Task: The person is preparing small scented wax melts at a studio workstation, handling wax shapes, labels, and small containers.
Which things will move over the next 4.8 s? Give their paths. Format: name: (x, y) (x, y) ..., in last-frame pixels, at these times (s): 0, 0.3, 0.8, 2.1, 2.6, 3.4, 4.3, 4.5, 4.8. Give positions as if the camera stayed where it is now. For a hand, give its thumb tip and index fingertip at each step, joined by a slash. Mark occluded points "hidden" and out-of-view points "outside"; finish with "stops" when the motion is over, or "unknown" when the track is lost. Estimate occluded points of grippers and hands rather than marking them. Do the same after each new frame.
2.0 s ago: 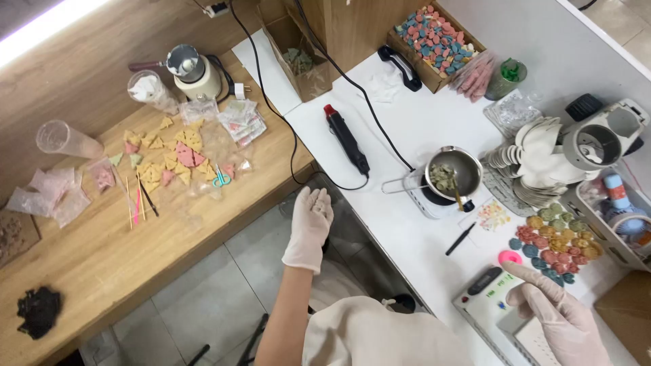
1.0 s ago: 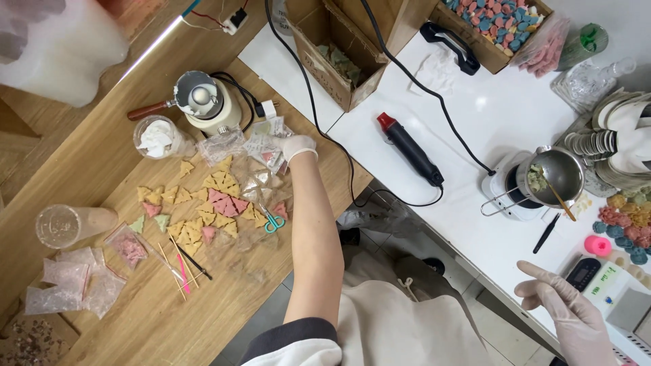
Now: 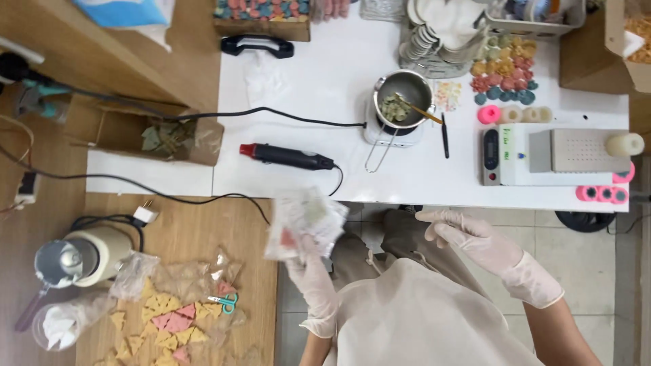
bunch of small printed plastic packets: (305, 224) (429, 212) (432, 176) (460, 155) (457, 165) (450, 182) stops
clear packet with white printed label: hidden hidden hidden hidden (560, 118) (554, 122) (579, 129) (577, 94) (561, 113)
green tree-shaped wax melt: hidden hidden hidden hidden hidden hidden hidden (551, 134) (611, 108)
left hand: (308, 240)/(295, 227) (419, 217)/(417, 207) (432, 184)/(412, 179) (457, 184)/(441, 164) (532, 126)/(525, 124) (548, 94)/(535, 102) (589, 94)/(584, 81) (550, 81)/(543, 48) (524, 117)/(526, 112)
right hand: (439, 230)/(421, 222) (506, 212)/(483, 202) (550, 181)/(524, 175) (482, 168)/(485, 162) (598, 125)/(622, 95) (557, 139)/(562, 129) (545, 157)/(522, 145) (551, 148)/(534, 139) (592, 132)/(608, 107)

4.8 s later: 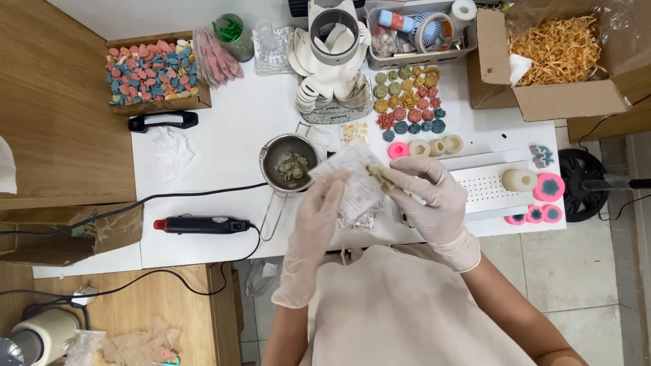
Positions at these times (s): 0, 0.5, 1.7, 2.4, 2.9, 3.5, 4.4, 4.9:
bunch of small printed plastic packets: (358, 221) (358, 221) (358, 221) (358, 221) (358, 197) (370, 213) stops
clear packet with white printed label: (352, 181) (333, 178) (487, 131) (550, 43) (559, 49) stops
clear packet with white printed label: hidden hidden hidden hidden hidden (405, 203) (415, 167) (400, 170)
green tree-shaped wax melt: (379, 177) (332, 182) (237, 125) (240, 130) stops
left hand: (332, 184)/(343, 174) (327, 185)/(331, 178) (239, 126)/(231, 127) (276, 177)/(263, 162) (362, 208)/(362, 205) (388, 187)/(373, 167) (413, 178)/(417, 162) (372, 161)/(376, 153)
right hand: (389, 190)/(390, 169) (333, 203)/(335, 149) (504, 139)/(508, 133) (547, 69)/(549, 61) (371, 195)/(368, 183) (412, 187)/(402, 184) (444, 186)/(453, 159) (445, 179)/(441, 171)

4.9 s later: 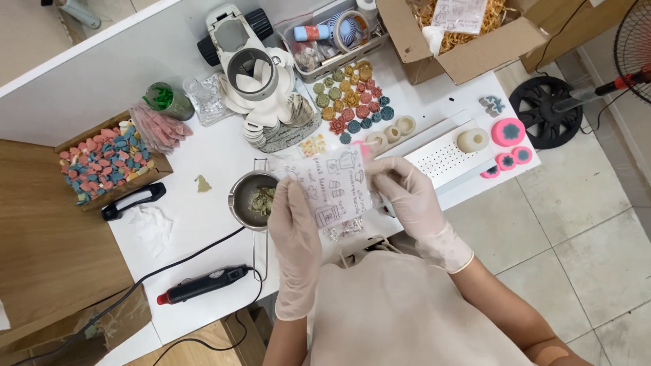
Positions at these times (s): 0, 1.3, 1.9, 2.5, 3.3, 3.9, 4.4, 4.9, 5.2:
clear packet with white printed label: (331, 187) (359, 182) (351, 187) (308, 211) (374, 157) (454, 19) (470, 11) stops
left hand: (297, 190)/(302, 179) (310, 174)/(301, 156) (306, 190)/(303, 160) (273, 212)/(265, 187) (363, 176)/(341, 145) (365, 186)/(335, 157) (344, 202)/(330, 182) (316, 221)/(301, 202) (296, 205)/(300, 192)
right hand: (377, 180)/(371, 174) (350, 185)/(334, 163) (344, 174)/(329, 171) (357, 180)/(343, 178) (417, 136)/(408, 134) (461, 30)/(464, 4) (350, 155)/(343, 144) (334, 154)/(331, 148) (329, 159)/(315, 147)

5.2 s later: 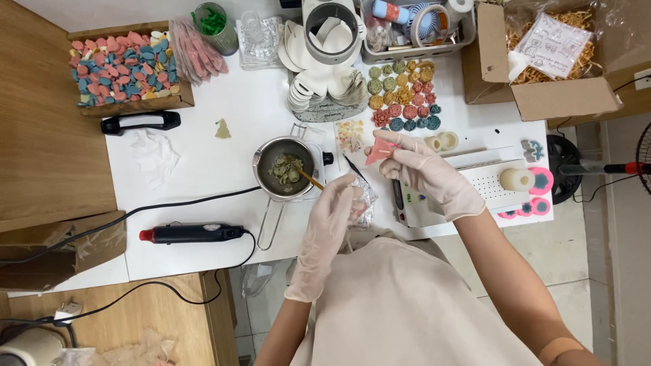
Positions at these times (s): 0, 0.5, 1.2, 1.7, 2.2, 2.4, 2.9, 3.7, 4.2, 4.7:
green tree-shaped wax melt: (222, 129) (222, 129) (222, 129) (219, 127) (217, 132) (216, 134) (217, 136) (214, 136) (212, 138) (218, 146)
pink tree-shaped wax melt: (379, 150) (251, 151) (202, 141) (208, 124) hidden hidden hidden hidden (208, 131) (210, 138)
left hand: (350, 193)/(354, 180) (236, 161)/(237, 154) (193, 133)/(195, 125) (225, 135)/(205, 112) (222, 134)/(212, 118) (223, 140)/(215, 124) (222, 142)/(217, 126) (219, 142)/(217, 125) (216, 143)/(207, 123) (309, 178)/(286, 147)
right hand: (396, 154)/(380, 136) (343, 165)/(328, 154) (374, 180)/(365, 174) (373, 177)/(364, 172) (375, 181)/(367, 176) (380, 185)/(372, 180) (380, 189)/(373, 185) (347, 194)/(358, 180) (334, 190)/(340, 184) (401, 158)/(404, 146)

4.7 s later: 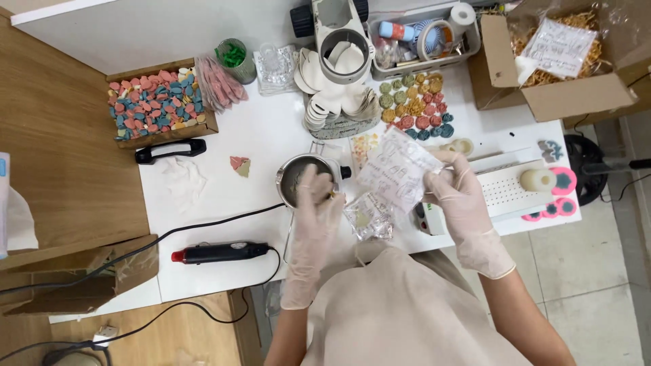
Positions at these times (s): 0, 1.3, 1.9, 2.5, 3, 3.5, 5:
clear packet with white printed label: (399, 169) (381, 170) (391, 166) (410, 176) (407, 182) (408, 185) (414, 141)
left hand: (341, 199)/(317, 170) (388, 186)/(378, 168) (399, 163)/(389, 145) (432, 162)/(429, 158) (434, 165)/(426, 151) (437, 166)/(434, 145) (450, 177)/(427, 146)
right hand: (429, 174)/(430, 163) (465, 166)/(475, 150) (455, 164)/(447, 162) (457, 181)/(441, 159) (438, 194)/(425, 180) (425, 196)/(413, 180) (492, 176)/(482, 173)

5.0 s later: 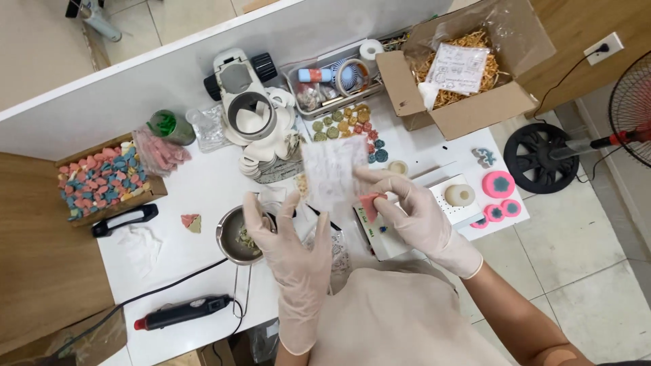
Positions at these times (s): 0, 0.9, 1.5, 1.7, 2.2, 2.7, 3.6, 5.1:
bunch of small printed plastic packets: (338, 254) (338, 254) (338, 254) (338, 254) (338, 254) (338, 254) (338, 254) (318, 244)
clear packet with white printed label: (335, 173) (360, 177) (450, 63) (453, 66) (455, 65) (455, 65) (455, 65) hidden
pink tree-shaped wax melt: (371, 205) (401, 184) (471, 58) (470, 65) (396, 130) (234, 247) (179, 206) (119, 235)
left hand: (326, 217)/(295, 195) (346, 195)/(351, 186) (339, 214)/(333, 196) (329, 221)/(324, 206) (321, 223)/(334, 208) (245, 256)/(240, 233) (178, 203)/(184, 202) (184, 272)/(176, 253)
right hand: (378, 204)/(369, 204) (414, 179)/(402, 179) (479, 50)/(477, 57) (470, 57)/(475, 61) (409, 141)/(401, 125) (276, 260)/(258, 238) (269, 260)/(260, 246) (313, 242)/(315, 228)

